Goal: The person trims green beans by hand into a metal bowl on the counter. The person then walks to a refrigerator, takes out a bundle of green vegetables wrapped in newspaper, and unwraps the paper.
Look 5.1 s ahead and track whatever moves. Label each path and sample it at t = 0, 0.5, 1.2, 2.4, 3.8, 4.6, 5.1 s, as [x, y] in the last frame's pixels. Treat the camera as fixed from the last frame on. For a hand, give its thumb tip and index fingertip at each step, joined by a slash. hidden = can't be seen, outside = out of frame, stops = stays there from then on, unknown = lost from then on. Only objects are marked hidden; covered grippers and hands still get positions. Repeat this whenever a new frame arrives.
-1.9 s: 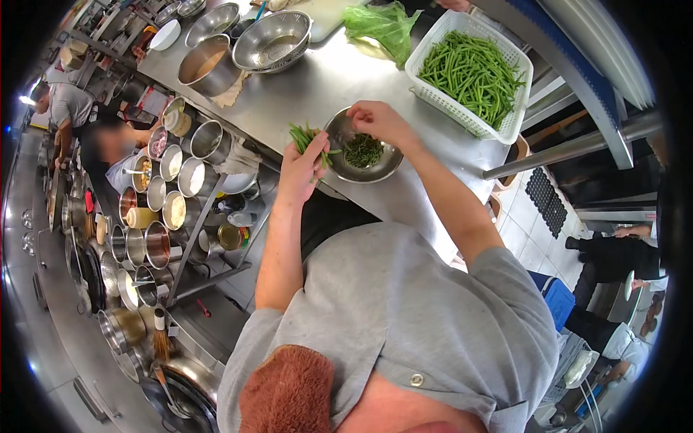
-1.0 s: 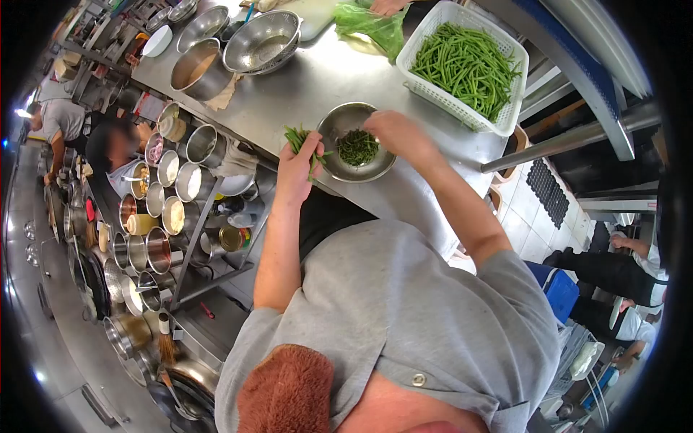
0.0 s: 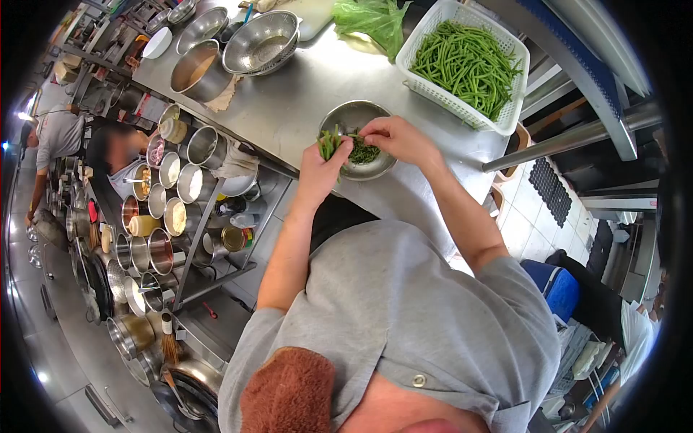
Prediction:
small steel bowl: [358, 140] [358, 140] [358, 140] [446, 189] [528, 157] [436, 191] [391, 117]
left hand: [350, 144]/[349, 144] [348, 138]/[347, 140] [331, 133]/[338, 146] [525, 101]/[535, 101] [581, 64]/[590, 58] [485, 165]/[486, 161] [330, 192]/[333, 190]
right hand: [366, 143]/[363, 137] [367, 140]/[365, 136] [357, 144]/[348, 137] [464, 235]/[473, 221] [530, 175]/[524, 168] [447, 221]/[454, 210] [386, 147]/[386, 120]

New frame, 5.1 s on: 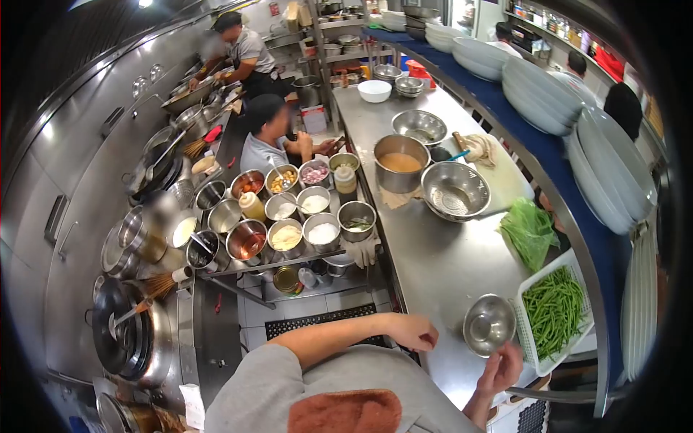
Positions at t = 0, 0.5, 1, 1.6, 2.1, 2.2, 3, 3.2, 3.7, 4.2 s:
small steel bowl: [489, 325] [489, 325] [489, 325] [489, 325] [481, 314] [461, 285] [362, 120] [397, 105] stops
left hand: [432, 346]/[431, 345] [436, 327]/[441, 323] [427, 349]/[429, 356] [458, 328]/[450, 324] [460, 304]/[457, 305] [437, 268]/[436, 271] [355, 125]/[354, 125] [372, 121]/[375, 120] [374, 168]/[380, 174] [434, 311]/[433, 309]
right hand: [495, 354]/[508, 342] [426, 403]/[433, 397] [362, 305]/[359, 293] [489, 334]/[492, 323] [507, 326]/[507, 321] [514, 318]/[514, 311] [447, 304]/[445, 306] [446, 306]/[446, 307] [447, 312]/[445, 310] [436, 312]/[438, 310]

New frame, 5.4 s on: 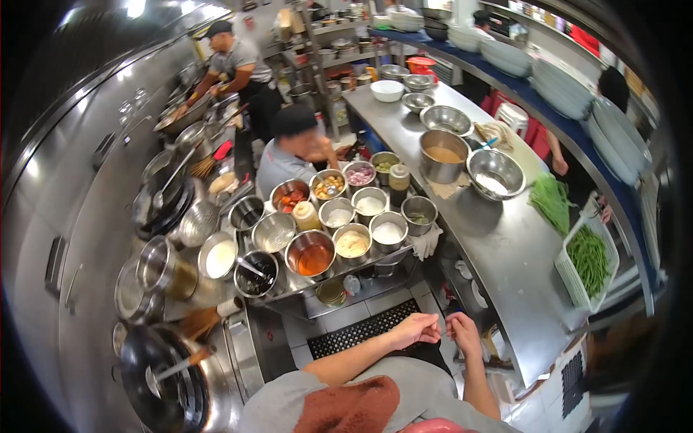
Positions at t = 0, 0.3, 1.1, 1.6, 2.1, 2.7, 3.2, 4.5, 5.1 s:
left hand: [435, 315]/[435, 326] [446, 350]/[443, 348] [504, 415]/[496, 418] outside [480, 410]/[479, 405] [376, 394]/[372, 398] [452, 385]/[439, 384] outside outside
right hand: [454, 317]/[447, 318] [480, 354]/[471, 367] outside outside outside [480, 431]/outside [487, 399]/[466, 408] [432, 419]/[416, 417] [454, 414]/[439, 414]

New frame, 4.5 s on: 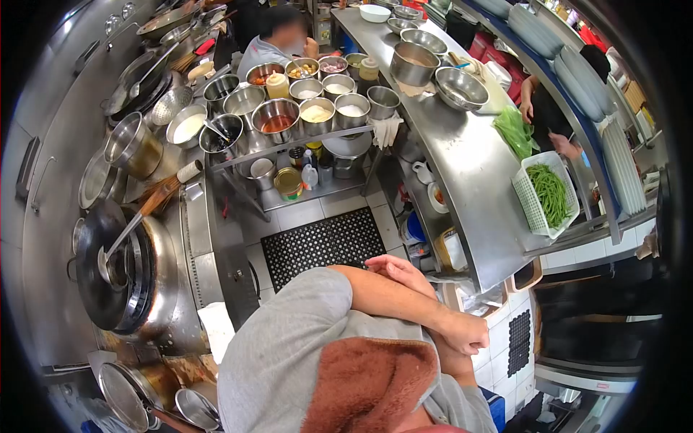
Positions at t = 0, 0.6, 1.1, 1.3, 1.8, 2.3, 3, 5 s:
left hand: [473, 354]/[470, 345] [480, 360]/[477, 350] [490, 347]/[486, 335] [496, 341]/[492, 332] [497, 370]/[490, 361] unknown
right hand: [386, 261]/[368, 264] [410, 269]/[394, 272] [422, 368]/[416, 372] [398, 395]/[394, 399] [461, 371]/[457, 372] [573, 323]/[564, 315] [621, 372]/[638, 317] unknown

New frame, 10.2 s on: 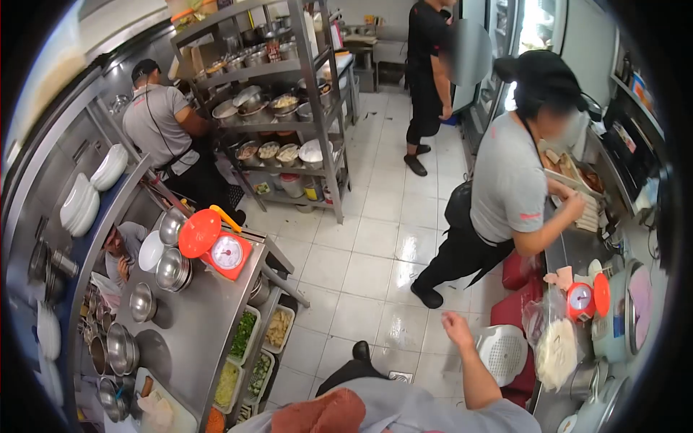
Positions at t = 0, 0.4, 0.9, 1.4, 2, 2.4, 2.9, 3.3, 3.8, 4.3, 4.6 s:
glass refrigerator door: [533, 43] [533, 43] [533, 43] [533, 43] [504, 53] [501, 51] [483, 37] [475, 39] [477, 45] [472, 35] [472, 35]
newspaper-wrapped bundle of greens: hidden hidden hidden hidden hidden hidden [549, 97] [554, 98] [529, 93] [497, 80] [490, 91]
left hand: [314, 399]/[312, 403] [344, 290]/[344, 295] [362, 202]/[360, 205] [433, 83]/[434, 84] [487, 70]/[490, 71] [475, 73]/[481, 65] [449, 73]/[446, 68] [443, 65]/[441, 65] [444, 66]/[442, 64] [475, 67]/[478, 66] [488, 89]/[497, 91]
right hand: [444, 323]/[445, 316] [450, 374]/[453, 376] [408, 165]/[409, 166] [518, 87]/[519, 88] [540, 65]/[542, 65] [521, 58]/[522, 60] [546, 91]/[554, 99] [553, 91]/[556, 97] [529, 89]/[534, 93] [485, 81]/[498, 84] [468, 94]/[482, 94]

